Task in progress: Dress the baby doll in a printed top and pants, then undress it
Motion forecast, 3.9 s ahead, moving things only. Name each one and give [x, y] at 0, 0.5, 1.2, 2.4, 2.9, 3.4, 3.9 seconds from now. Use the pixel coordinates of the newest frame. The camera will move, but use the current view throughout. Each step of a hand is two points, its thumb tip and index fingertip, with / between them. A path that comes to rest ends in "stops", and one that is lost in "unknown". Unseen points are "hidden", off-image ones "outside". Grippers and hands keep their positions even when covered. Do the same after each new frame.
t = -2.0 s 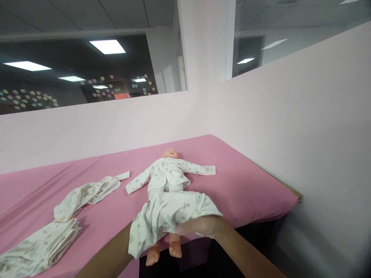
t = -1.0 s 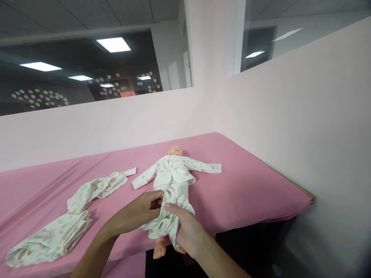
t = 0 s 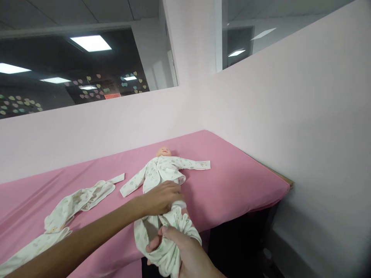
printed baby pants: [168, 238] [181, 220] [180, 215] [178, 213] [178, 212] [177, 209] [178, 209]
left hand: [170, 203]/[183, 203] [176, 200]/[183, 192] [190, 221]/[194, 202] [182, 227]/[192, 207] [178, 213]/[188, 204] [179, 205]/[185, 203] [177, 219]/[178, 204]
right hand: [162, 225]/[160, 226] [195, 196]/[191, 195] [190, 194]/[183, 197] [190, 199]/[181, 203] [187, 209]/[185, 212] [191, 209]/[187, 215] [196, 212]/[188, 206]

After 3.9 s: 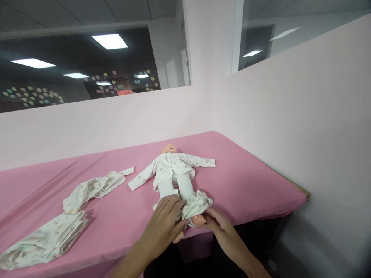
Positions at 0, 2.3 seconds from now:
printed baby pants: [185, 207] [180, 191]
left hand: [184, 217]/[186, 202] [160, 163]/[159, 168]
right hand: [204, 212]/[196, 205] [183, 159]/[187, 165]

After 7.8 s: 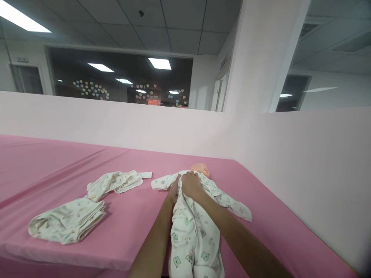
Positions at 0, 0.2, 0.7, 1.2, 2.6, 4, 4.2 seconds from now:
printed long-sleeved baby top: [202, 183] [202, 183] [202, 183] [205, 182] [206, 193] [215, 198] [217, 199]
left hand: [189, 175]/[191, 177] [182, 172]/[193, 179] [186, 175]/[193, 181] [180, 178]/[178, 182] [174, 195]/[179, 191] unknown
right hand: [185, 183]/[183, 180] [188, 178]/[187, 179] [212, 191]/[211, 188] [215, 178]/[213, 182] [219, 210]/[215, 206] [213, 198]/[209, 204] [212, 198]/[208, 203]

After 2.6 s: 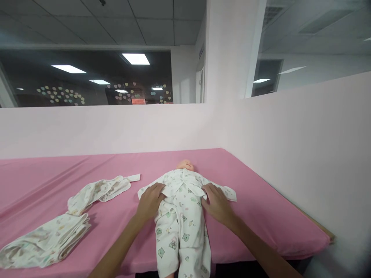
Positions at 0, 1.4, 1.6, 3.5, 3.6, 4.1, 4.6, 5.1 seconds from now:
printed long-sleeved baby top: [184, 184] [197, 186] [198, 187] [200, 186] stops
right hand: [205, 197]/[202, 194] [201, 187]/[198, 193] stops

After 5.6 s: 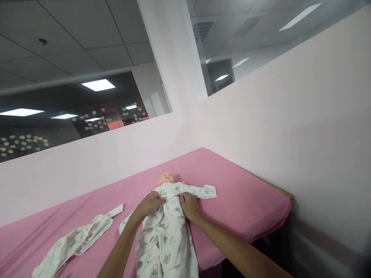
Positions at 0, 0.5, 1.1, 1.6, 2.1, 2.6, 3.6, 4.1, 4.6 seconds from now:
printed long-sleeved baby top: [170, 197] [170, 197] [169, 194] [171, 197] [170, 201] [169, 201] [171, 201] [189, 193] [196, 195]
left hand: [164, 199]/[158, 202] [159, 199]/[159, 201] [176, 198]/[175, 202] [164, 188]/[161, 186] [126, 205]/[128, 209] [140, 199]/[139, 199] [127, 214]/[130, 218] [140, 207]/[141, 214] [137, 213]/[139, 220]
right hand: [182, 194]/[181, 200] [182, 194]/[181, 200] [181, 194]/[180, 199] [181, 188]/[182, 190] [203, 182]/[205, 184] [177, 177]/[178, 178] [149, 197]/[146, 189] [144, 202]/[143, 193] [205, 179]/[209, 178]

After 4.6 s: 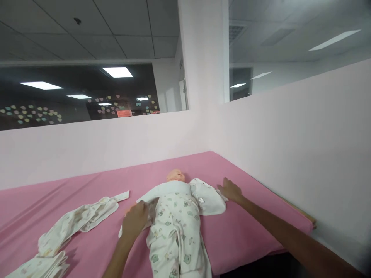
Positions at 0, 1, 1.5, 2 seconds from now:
printed long-sleeved baby top: [205, 197] [206, 200] [211, 202] [210, 202]
left hand: [147, 202]/[147, 209] [192, 193]/[194, 188] [207, 197]/[208, 185] [210, 191]/[206, 182]

